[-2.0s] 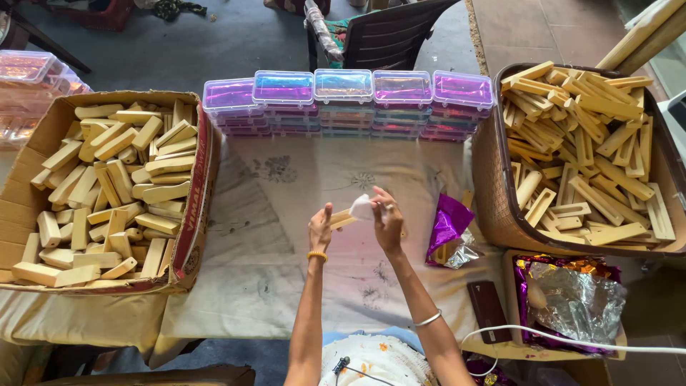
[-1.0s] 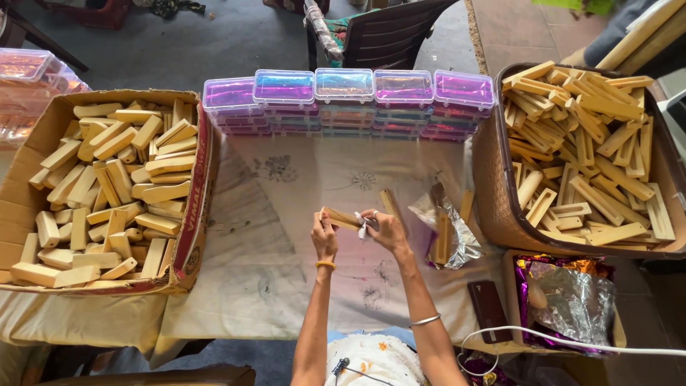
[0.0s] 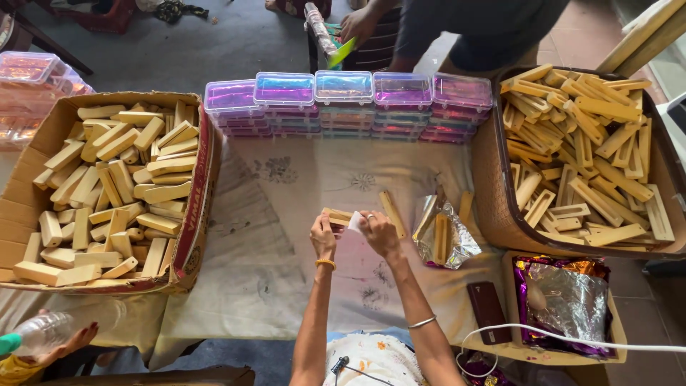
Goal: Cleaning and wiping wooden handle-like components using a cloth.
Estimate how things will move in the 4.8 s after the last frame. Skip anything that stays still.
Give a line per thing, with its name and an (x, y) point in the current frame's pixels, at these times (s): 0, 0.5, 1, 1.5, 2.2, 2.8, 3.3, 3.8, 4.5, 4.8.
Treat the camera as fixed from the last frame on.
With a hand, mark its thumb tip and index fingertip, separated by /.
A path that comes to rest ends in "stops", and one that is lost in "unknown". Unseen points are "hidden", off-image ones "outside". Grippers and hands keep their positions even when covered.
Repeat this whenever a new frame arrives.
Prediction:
slotted wooden handle: (343, 218) (345, 219) (348, 226) (343, 224) (344, 232) (351, 224) (344, 209) (349, 229) (357, 240) (356, 240)
small white cloth: (357, 222) (357, 226) (360, 233) (350, 227) (359, 233) (375, 221) (369, 223) (361, 206) (367, 228) (368, 224)
left hand: (323, 212)/(335, 217) (331, 210)/(339, 216) (348, 213)/(341, 220) (342, 214)/(341, 220) (325, 215)/(329, 221) (334, 210)/(335, 213) (346, 213)/(342, 208) (339, 219)/(354, 232) (361, 246)/(350, 242) (350, 242)/(352, 249)
right hand: (361, 218)/(362, 213) (359, 219)/(361, 224) (348, 253)/(353, 245) (339, 234)/(351, 219) (345, 252)/(354, 235) (378, 213)/(367, 225) (372, 215)/(359, 228) (359, 220)/(361, 204) (372, 219)/(374, 233) (372, 222)/(374, 231)

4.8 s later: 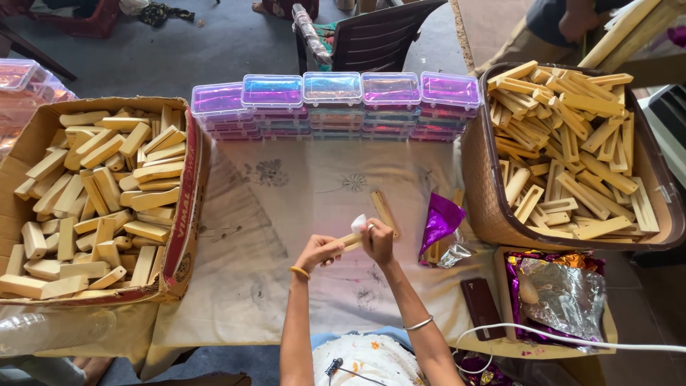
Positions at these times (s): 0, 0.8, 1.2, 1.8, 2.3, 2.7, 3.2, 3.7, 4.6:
slotted wooden handle: (347, 240) (339, 218) (333, 210) (349, 211) (348, 214) (338, 212) (347, 214) (351, 226) (337, 225)
small white cloth: (359, 224) (379, 210) (329, 228) (350, 238) (348, 238) (342, 237) (344, 232) (367, 218) (334, 211)
left hand: (342, 243)/(344, 250) (327, 222)/(339, 226) (316, 219)/(330, 215) (332, 218)/(344, 216) (329, 220)/(344, 220) (322, 221)/(334, 217) (330, 221)/(344, 221) (337, 225)/(348, 228) (305, 223)/(330, 229)
right hand: (363, 222)/(365, 230) (390, 209)/(380, 217) (332, 233)/(329, 225) (348, 226)/(355, 222) (349, 226)/(352, 223) (338, 238)/(339, 224) (347, 232)/(349, 223) (367, 217)/(372, 211) (335, 233)/(336, 209)

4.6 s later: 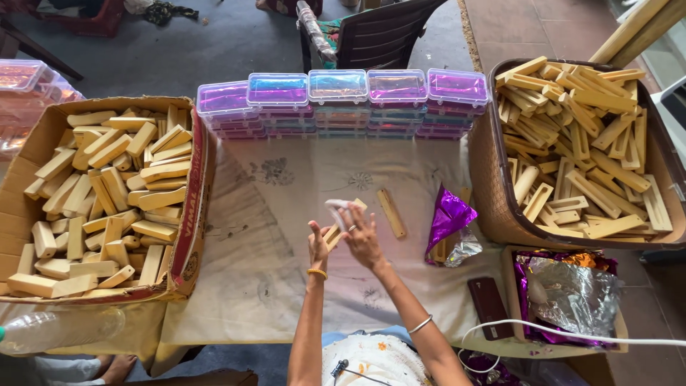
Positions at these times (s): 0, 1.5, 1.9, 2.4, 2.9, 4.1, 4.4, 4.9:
slotted wooden handle: (342, 224) (332, 212) (349, 224) (338, 220) (350, 226) (341, 238) (349, 229) (348, 229)
small white cloth: (339, 210) (343, 231) (344, 218) (330, 237) (344, 220) (353, 232) (337, 236) (353, 225)
left hand: (310, 222)/(335, 227) (324, 216)/(331, 204) (314, 219)/(355, 222) (300, 225)/(342, 218) (313, 222)/(348, 223) (305, 221)/(347, 231) (312, 223)/(343, 225) (317, 218)/(349, 223)
right hand: (340, 232)/(341, 208) (340, 246)/(342, 235) (330, 249)/(349, 212) (336, 244)/(331, 229) (344, 229)/(340, 222) (353, 229)/(352, 218) (337, 243)/(332, 232) (345, 240)/(340, 220)

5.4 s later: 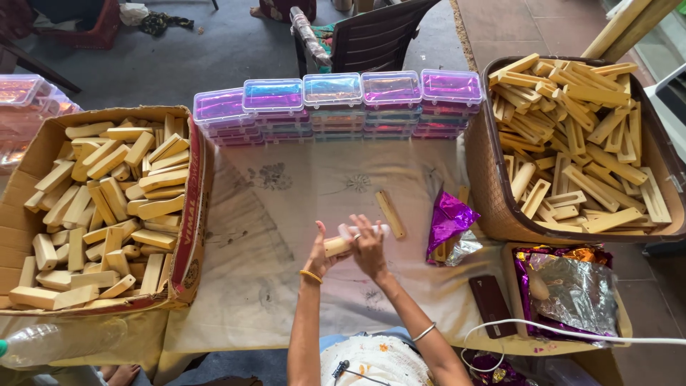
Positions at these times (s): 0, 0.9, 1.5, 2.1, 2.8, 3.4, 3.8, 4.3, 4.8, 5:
slotted wooden handle: (348, 241) (357, 232) (361, 231) (346, 232) (339, 231) (348, 238) (346, 240) (347, 241) (353, 237) (355, 240)
small white cloth: (357, 232) (345, 233) (354, 233) (362, 225) (343, 226) (355, 237) (360, 240) (360, 244) (361, 237) (368, 241)
left hand: (316, 222)/(351, 236) (316, 225)/(342, 229) (322, 221)/(343, 232) (336, 224)/(344, 225) (348, 235)/(340, 215) (336, 229)/(331, 218) (329, 227)/(323, 220) (332, 224)/(323, 219) (336, 227)/(335, 220) (337, 229)/(338, 221)
right hand: (347, 239)/(345, 227) (338, 245)/(331, 232) (335, 246)/(335, 230) (358, 224)/(363, 229) (349, 226)/(348, 228) (357, 243)/(358, 240) (361, 244)/(360, 241) (363, 246)/(360, 239) (362, 245)/(354, 235) (374, 251)/(370, 238)

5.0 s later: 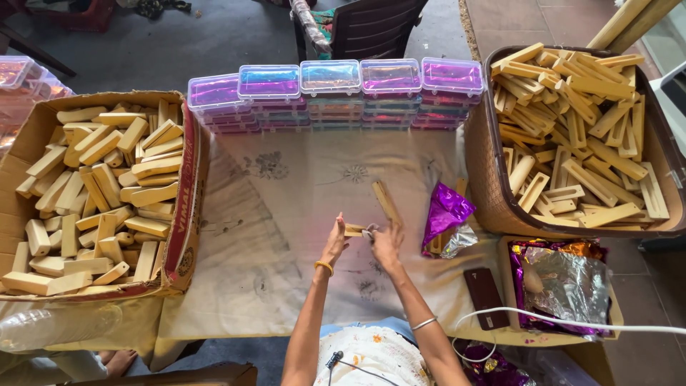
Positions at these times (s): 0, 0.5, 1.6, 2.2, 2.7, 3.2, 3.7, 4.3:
small white cloth: (370, 232) (368, 243) (359, 247) (359, 222) (335, 236) (362, 228) (364, 220) (336, 241)
left hand: (339, 219)/(339, 212) (334, 220)/(333, 215) (326, 222)/(331, 222) (331, 234)/(337, 235) (309, 233)/(336, 230) (311, 238)/(340, 234) stops
right hand: (375, 242)/(371, 229) (373, 244)/(372, 232) (360, 246)/(363, 234) (363, 220)/(365, 214) (325, 259)/(322, 234) (338, 249)/(353, 220) (359, 232)/(363, 212) (335, 260)/(331, 240)

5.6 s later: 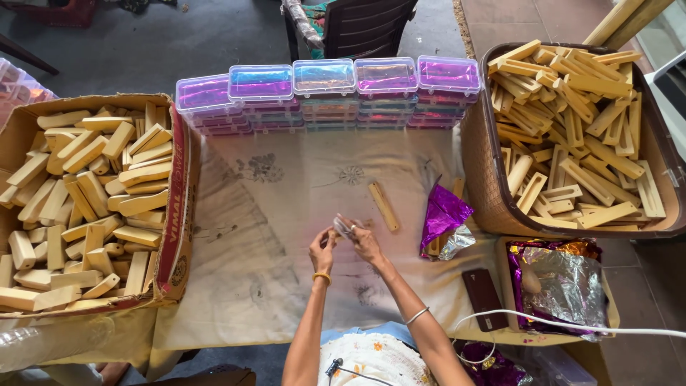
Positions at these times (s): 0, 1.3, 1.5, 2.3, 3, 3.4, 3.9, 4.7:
slotted wooden handle: (339, 231) (343, 223) (346, 224) (341, 228) (359, 221) (340, 235) (354, 236) (344, 236)
small white cloth: (343, 227) (358, 225) (351, 219) (354, 234) (335, 229) (352, 229) (359, 220) (352, 226)
left hand: (333, 232)/(331, 227) (325, 211)/(323, 206) (348, 218)/(346, 214) (313, 218)/(332, 225) (313, 217)/(333, 218) (310, 217)/(328, 223) (341, 224)/(355, 225) (321, 217)/(339, 230)
right hand: (353, 235)/(338, 216) (359, 232)/(357, 220) (353, 228)/(355, 217) (364, 231)/(353, 226) (326, 241)/(327, 230) (356, 231)/(357, 223) (368, 221)/(367, 220) (356, 231)/(358, 222)

